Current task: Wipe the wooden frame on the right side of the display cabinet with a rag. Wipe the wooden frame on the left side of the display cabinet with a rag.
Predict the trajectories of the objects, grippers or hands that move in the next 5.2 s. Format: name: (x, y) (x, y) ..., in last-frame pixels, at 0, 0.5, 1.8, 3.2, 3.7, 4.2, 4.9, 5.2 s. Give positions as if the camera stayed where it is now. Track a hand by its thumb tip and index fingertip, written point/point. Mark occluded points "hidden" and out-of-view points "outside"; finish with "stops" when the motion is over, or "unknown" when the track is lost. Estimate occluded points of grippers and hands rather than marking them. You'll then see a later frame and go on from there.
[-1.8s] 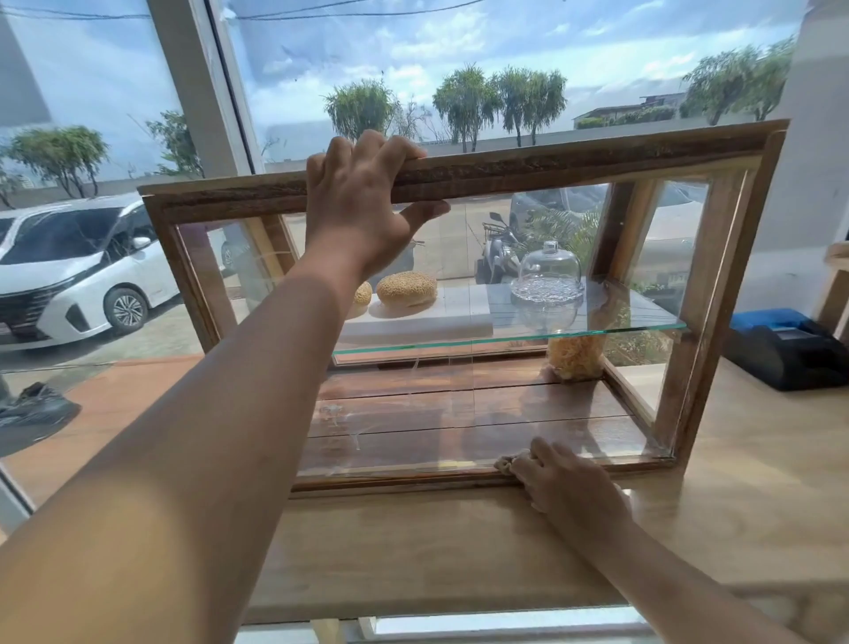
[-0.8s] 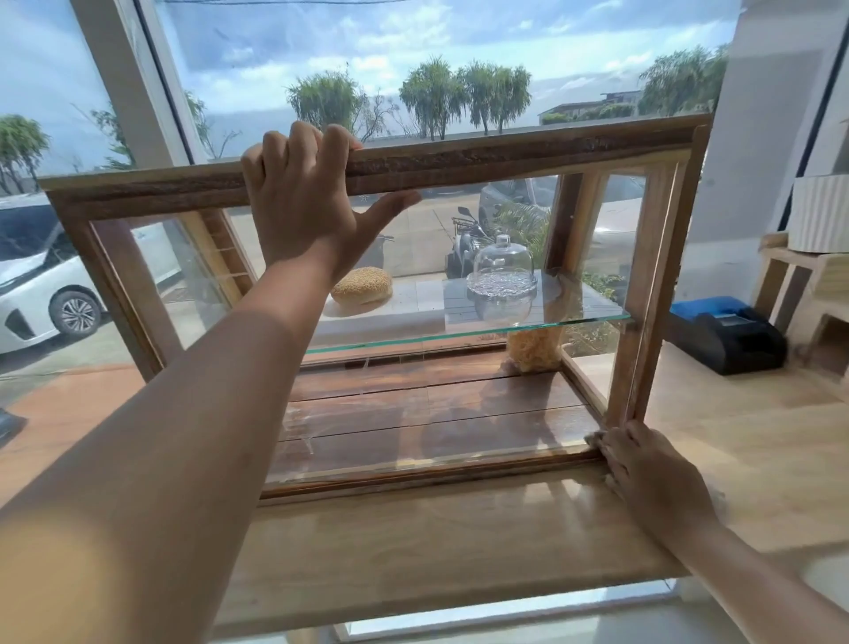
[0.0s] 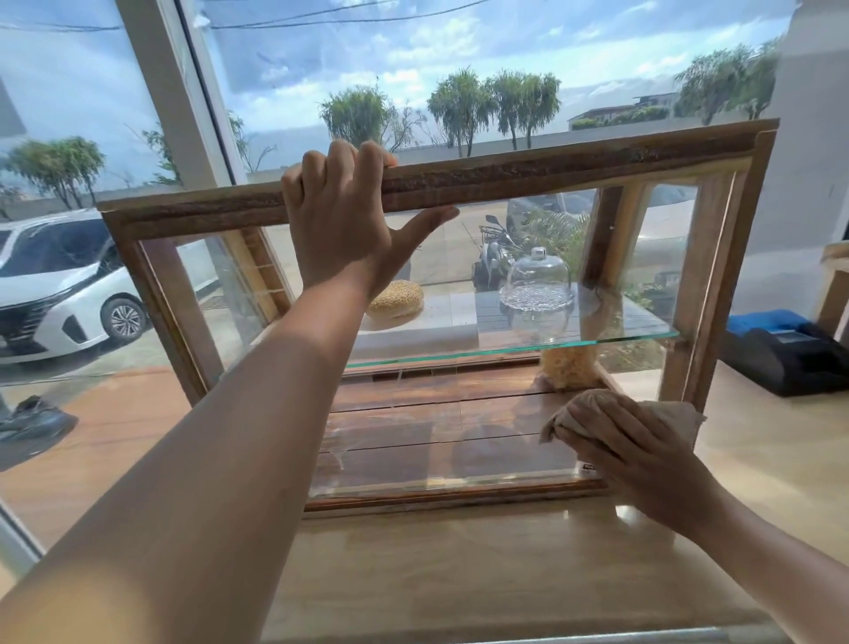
beige rag with white tag: (613, 418) (587, 373) (485, 242) (446, 564) (513, 559) (453, 555) (382, 279) (382, 273)
left hand: (453, 203)/(381, 178) (449, 204)/(381, 178) (445, 201)/(380, 178) (426, 419)/(407, 359) (507, 597)/(498, 537) (448, 595)/(429, 559) (350, 285)/(359, 261) (389, 278)/(365, 262)
right hand: (598, 448)/(564, 418) (597, 375)/(572, 351) (500, 251)/(471, 220) (475, 544)/(456, 511) (535, 512)/(531, 530) (423, 205)/(419, 169) (402, 173)/(430, 165) (403, 171)/(433, 168)

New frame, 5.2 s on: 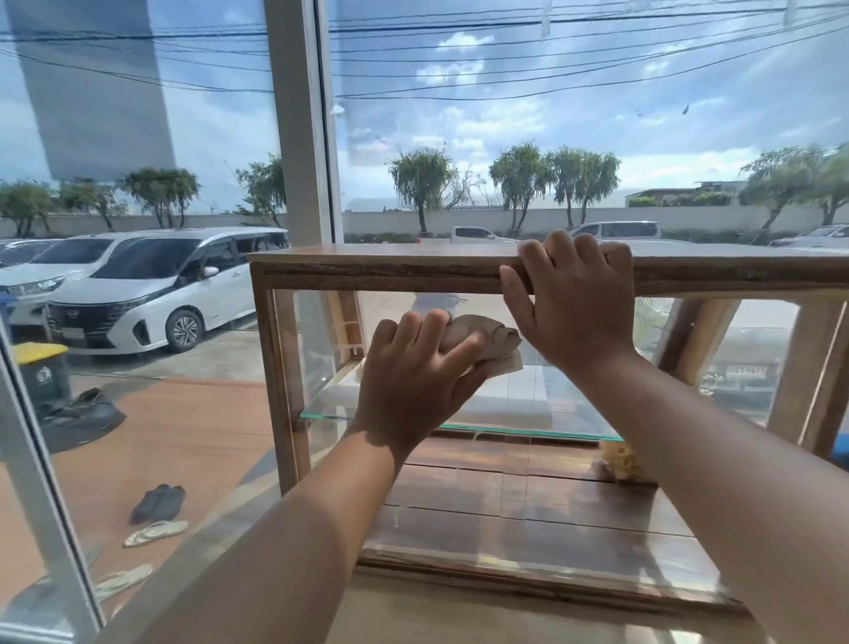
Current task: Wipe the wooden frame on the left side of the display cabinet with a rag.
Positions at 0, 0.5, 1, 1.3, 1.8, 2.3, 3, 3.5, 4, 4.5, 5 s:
beige rag with white tag: (478, 345) (342, 339) (438, 337) (331, 324) (315, 317) (386, 325) (347, 328) (314, 327) (290, 319) (331, 319) (463, 320)
left hand: (484, 351)/(462, 332) (342, 346)/(310, 337) (435, 348)/(410, 334) (334, 334)/(300, 332) (323, 326)/(292, 323) (383, 331)/(352, 329) (355, 330)/(332, 307) (308, 333)/(302, 316) (300, 328)/(271, 321) (349, 332)/(336, 336) (477, 342)/(460, 332)
right hand: (513, 260)/(537, 257) (513, 259)/(540, 254) (485, 300)/(532, 243) (480, 297)/(533, 251) (479, 297)/(532, 251) (487, 298)/(533, 249) stops

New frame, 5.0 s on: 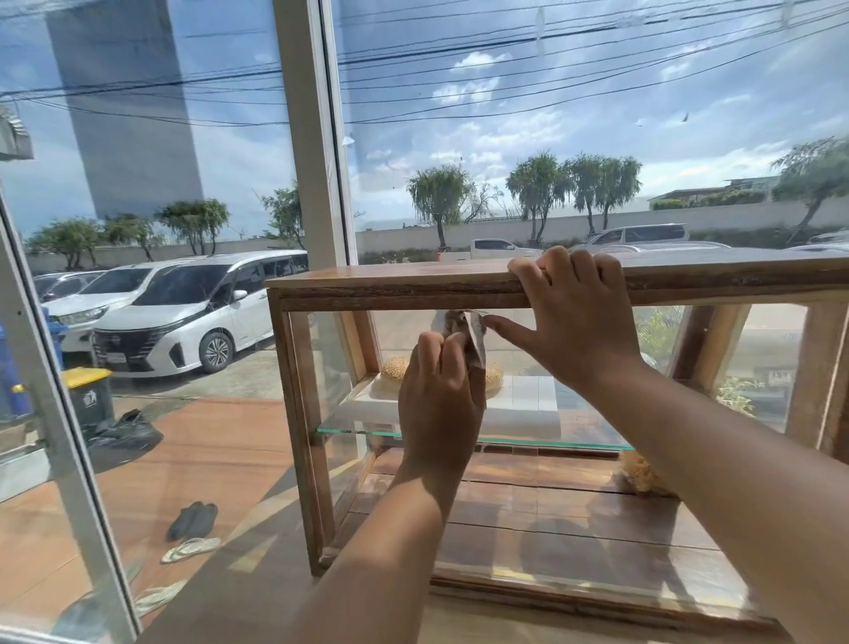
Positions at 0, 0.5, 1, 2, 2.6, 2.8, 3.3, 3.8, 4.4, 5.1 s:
beige rag with white tag: (464, 336) (358, 342) (349, 340) (367, 343) (508, 356) (502, 357) (401, 360) (302, 360) (503, 420) (331, 419)
left hand: (478, 356)/(462, 347) (371, 342)/(348, 344) (365, 340)/(346, 338) (376, 346)/(355, 345) (516, 379)/(495, 364) (513, 380)/(491, 366) (409, 367)/(392, 369) (312, 365)/(292, 359) (502, 434)/(494, 415) (336, 418)/(314, 408)
right hand: (490, 314)/(530, 272) (502, 321)/(530, 269) (509, 309)/(524, 259) (516, 310)/(528, 265) (510, 311)/(529, 262) (513, 313)/(531, 264) (510, 312)/(534, 264) (509, 308)/(536, 264) stops

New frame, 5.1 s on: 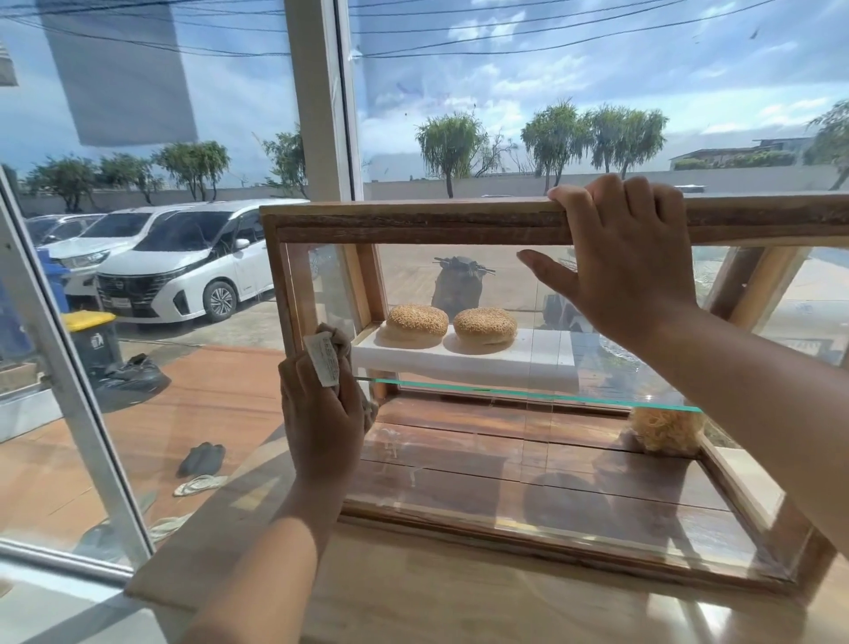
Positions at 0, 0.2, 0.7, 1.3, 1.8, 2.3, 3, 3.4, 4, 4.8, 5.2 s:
beige rag with white tag: (334, 363) (358, 388) (490, 407) (387, 394) (473, 386) (386, 393) (325, 417) (464, 415) (326, 441) (519, 380) (512, 464)
left hand: (339, 361)/(316, 350) (369, 380)/(351, 373) (473, 429)/(498, 387) (397, 391)/(386, 382) (452, 404)/(478, 366) (401, 394)/(388, 388) (336, 412)/(322, 410) (475, 427)/(467, 406) (339, 434)/(323, 431) (523, 404)/(518, 374) (512, 487)/(516, 459)

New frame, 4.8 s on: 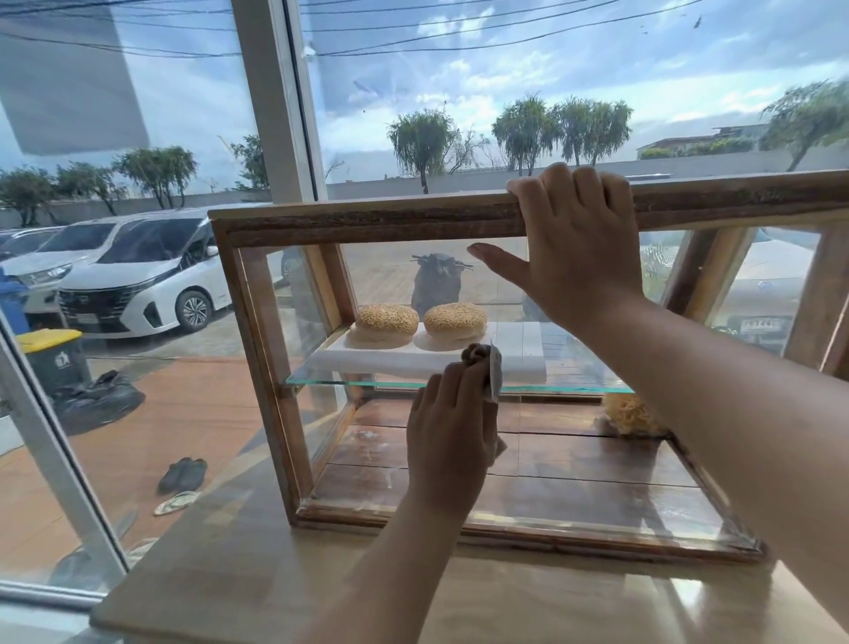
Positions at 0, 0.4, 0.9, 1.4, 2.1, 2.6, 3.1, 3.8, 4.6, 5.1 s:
beige rag with white tag: (486, 374) (485, 458) (485, 451) (486, 428) (304, 459) (476, 485) (338, 521) (401, 507) (396, 471) (492, 451)
left hand: (491, 398)/(485, 368) (486, 481)/(489, 452) (474, 477)/(480, 443) (481, 448)/(486, 422) (308, 447)/(294, 447) (468, 517)/(474, 484) (318, 492)/(301, 486) (393, 542)/(396, 498) (402, 484)/(395, 469) (488, 469)/(490, 444)

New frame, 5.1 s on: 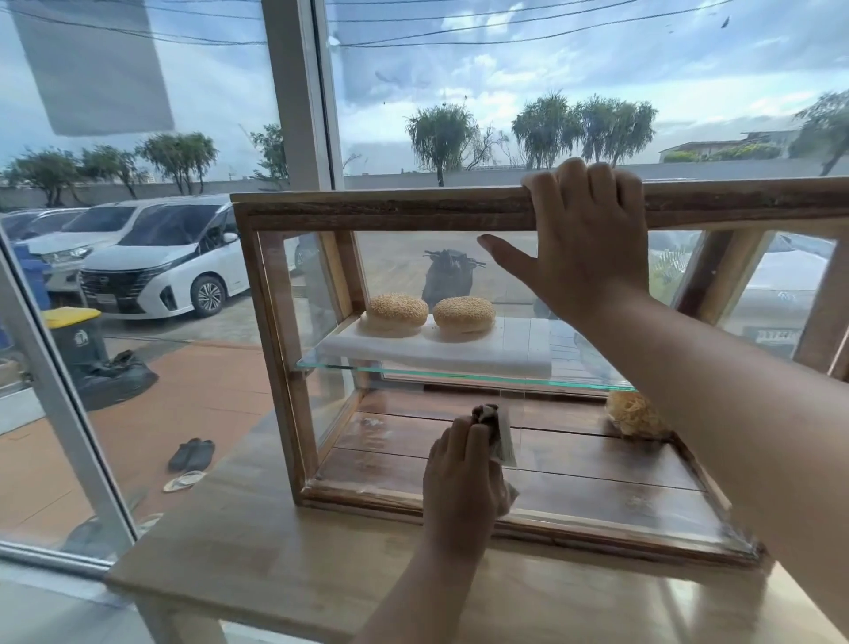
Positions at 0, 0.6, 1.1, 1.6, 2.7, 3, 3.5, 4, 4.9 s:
beige rag with white tag: (494, 441) (473, 414) (487, 421) (462, 493) (414, 431) (396, 392) (353, 417) (322, 491) (361, 504)
left hand: (488, 458)/(492, 434) (463, 430)/(466, 410) (470, 467)/(465, 400) (442, 472)/(453, 476) (397, 422)/(406, 411) (380, 394)/(385, 372) (327, 441)/(346, 403) (311, 522)/(319, 481) (326, 527)/(348, 482)

